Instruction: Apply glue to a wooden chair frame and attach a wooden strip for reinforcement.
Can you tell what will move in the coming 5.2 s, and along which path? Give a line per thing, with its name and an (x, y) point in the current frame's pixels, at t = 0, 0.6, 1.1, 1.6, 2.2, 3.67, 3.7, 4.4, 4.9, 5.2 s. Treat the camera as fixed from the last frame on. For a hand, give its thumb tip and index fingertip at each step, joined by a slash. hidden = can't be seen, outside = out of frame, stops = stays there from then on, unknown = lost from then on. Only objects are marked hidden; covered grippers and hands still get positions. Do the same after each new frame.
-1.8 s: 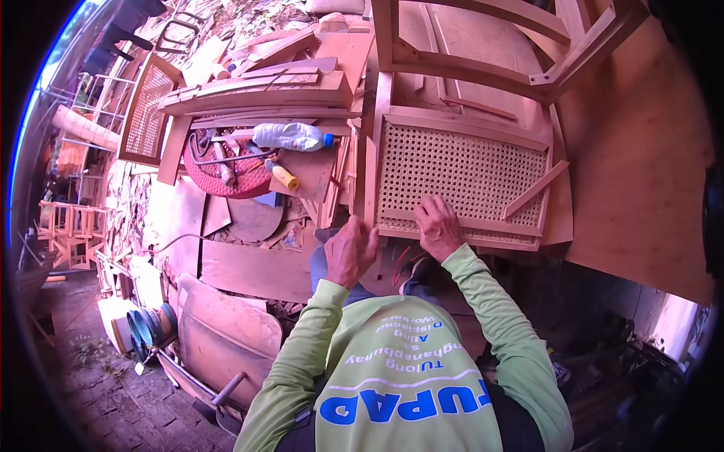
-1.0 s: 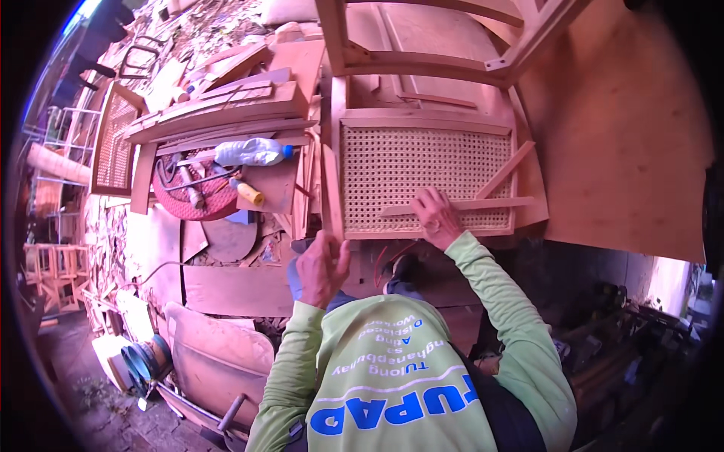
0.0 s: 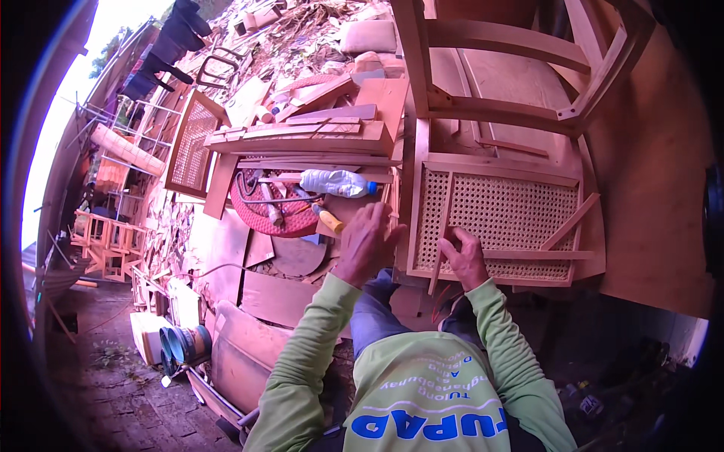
white glue bottle with blue cap: (336, 183) (347, 192) (366, 236) (385, 274) (384, 299) (368, 301) (367, 301) (372, 300) stops
short mitered wooden strip: (442, 232) (435, 258) (436, 257) (422, 277) (415, 286) (411, 287) (410, 286) (413, 287) (413, 285) (421, 281)
left hand: (399, 228)/(387, 213) (344, 204)/(347, 177) (373, 267)/(372, 224) (370, 282)/(378, 262) (368, 312)/(370, 291) (359, 308)/(351, 294) stops
right hand: (440, 243)/(440, 238) (431, 274)/(426, 257) (433, 269)/(427, 253) (423, 289)/(417, 276) (421, 296)/(413, 285) (424, 294)/(410, 286) (424, 294)/(409, 286) (427, 294)/(411, 286) stops

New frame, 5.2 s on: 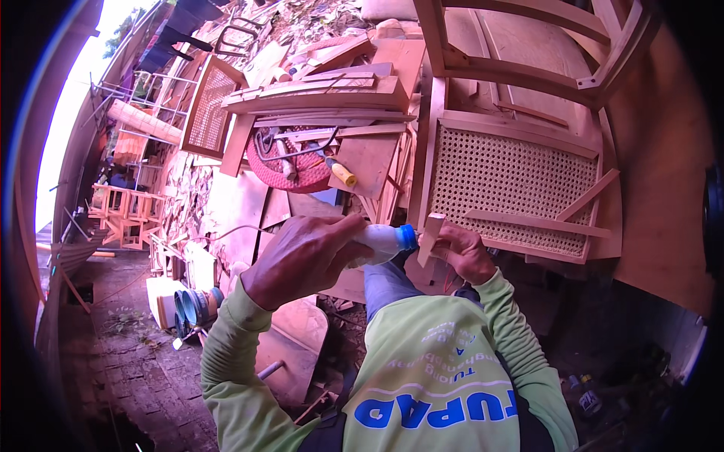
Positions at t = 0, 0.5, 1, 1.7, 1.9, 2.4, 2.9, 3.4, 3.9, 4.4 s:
white glue bottle with blue cap: (373, 243) (397, 217) (392, 206) (391, 212) (389, 205) (393, 217) (393, 205) (386, 199) (393, 197) (395, 220)
short mitered wooden strip: (430, 238) (429, 233) (417, 234) stops
left hand: (365, 254)/(353, 239) (385, 229)/(378, 212) (384, 215)/(376, 203) (381, 218)/(376, 208) (379, 214)/(370, 202) (376, 226)/(373, 214) (390, 214)/(379, 197) (386, 205)/(376, 192) (387, 202)/(381, 191) (387, 228)/(383, 213)
right hand: (432, 251)/(424, 241) (429, 248)/(422, 235) (417, 254)/(415, 240) stops

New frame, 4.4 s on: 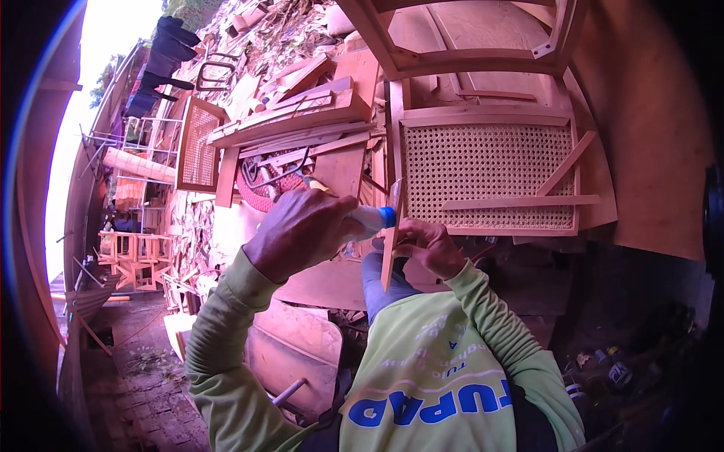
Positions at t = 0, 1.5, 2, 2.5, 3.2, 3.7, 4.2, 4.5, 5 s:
white glue bottle with blue cap: (360, 223) (343, 214) (339, 223) (337, 247) (343, 232) (338, 231) (340, 235) (342, 228) (341, 227)
left hand: (354, 231)/(347, 218) (339, 223)/(335, 210) (339, 231)/(334, 212) (329, 259)/(336, 226) (339, 242)/(328, 234) (334, 238)/(326, 231) (338, 243)/(349, 218) (337, 238)/(339, 218) (335, 236)/(337, 220)

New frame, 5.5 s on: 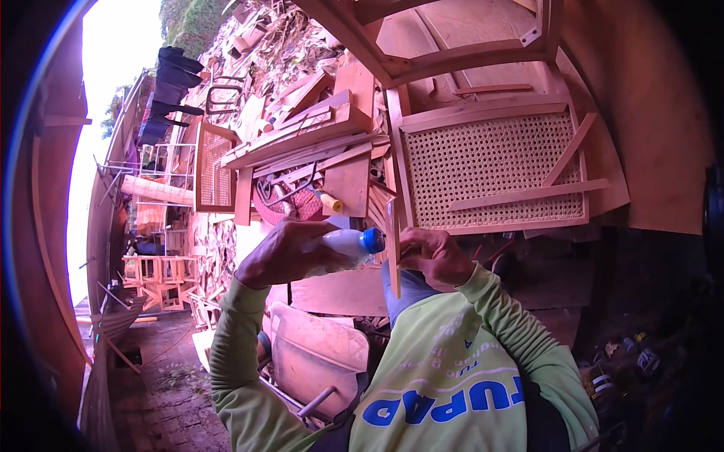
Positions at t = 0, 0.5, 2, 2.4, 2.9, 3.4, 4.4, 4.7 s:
white glue bottle with blue cap: (339, 249) (329, 265) (356, 239) (370, 252) (367, 243) (373, 243) stops
short mitered wooden strip: (394, 246) (391, 250) (402, 241) (409, 238) (409, 240) (415, 232) (416, 230) (420, 227)
left hand: (342, 263)/(347, 231) (335, 276)/(341, 264) (350, 253)/(348, 235) (361, 262)/(360, 248) (356, 257)/(358, 237) (364, 255)/(364, 238) (363, 257)/(364, 234) (370, 252)/(367, 232)
right hand: (400, 266)/(393, 253) (397, 270)/(388, 256) (410, 262)/(399, 248) (416, 253)/(408, 243) (417, 257)/(408, 246) (420, 251)/(413, 240) (420, 249)/(410, 235) (424, 245)/(416, 233)

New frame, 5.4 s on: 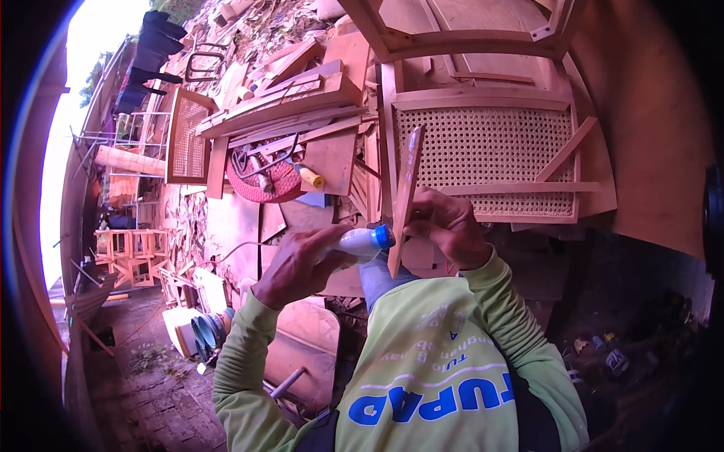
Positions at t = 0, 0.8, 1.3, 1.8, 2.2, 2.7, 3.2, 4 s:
white glue bottle with blue cap: (354, 244) (338, 243) (338, 241) (338, 243) (354, 252) (373, 254) (359, 258) (370, 220)
short mitered wooden strip: (405, 201) (392, 212) (388, 213) (391, 210) (409, 205) (406, 198) (431, 173) (412, 166)
left hand: (353, 262)/(352, 235) (336, 259)/(333, 236) (334, 258)/(332, 235) (335, 257)/(334, 234) (361, 262)/(357, 234) (376, 265)/(372, 237) (363, 268)/(356, 245) (381, 233)/(366, 211)
right hand: (407, 231)/(403, 212) (392, 238)/(386, 220) (390, 241)/(386, 220) (391, 241)/(385, 219) (411, 235)/(405, 218) (412, 228)/(401, 208) (436, 183)/(433, 181) (377, 251)/(365, 198)

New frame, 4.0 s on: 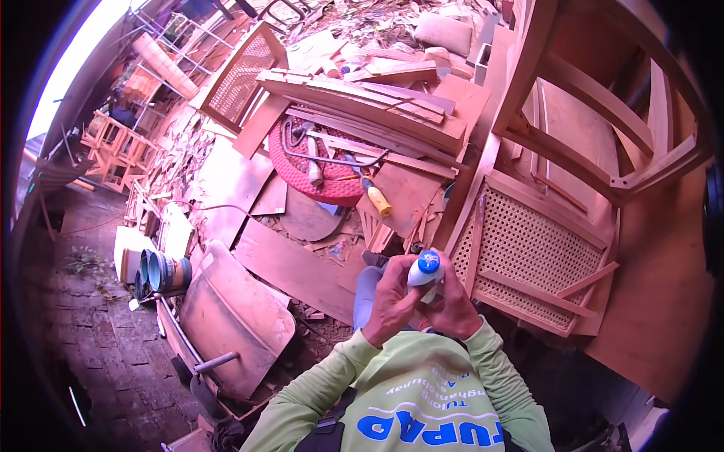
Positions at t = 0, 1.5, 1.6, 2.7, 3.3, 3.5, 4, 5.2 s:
white glue bottle with blue cap: (423, 273) (432, 277) (432, 276) (454, 285) (468, 306) (470, 307) (467, 308) (474, 309)
small dark-handled screwdriver: hidden hidden hidden (406, 266) (437, 313) stops
left hand: (427, 289)/(422, 263) (317, 178)/(308, 167) (314, 177)/(307, 165) (390, 268)/(395, 262) (427, 318)/(426, 311) (430, 318)/(429, 314) stops
right hand: (414, 303)/(432, 252) (415, 293)/(431, 256) (416, 293)/(431, 257) (440, 293)/(453, 261) (464, 311)/(471, 285) (466, 312)/(473, 286) (468, 312)/(471, 286) (458, 315)/(470, 290)

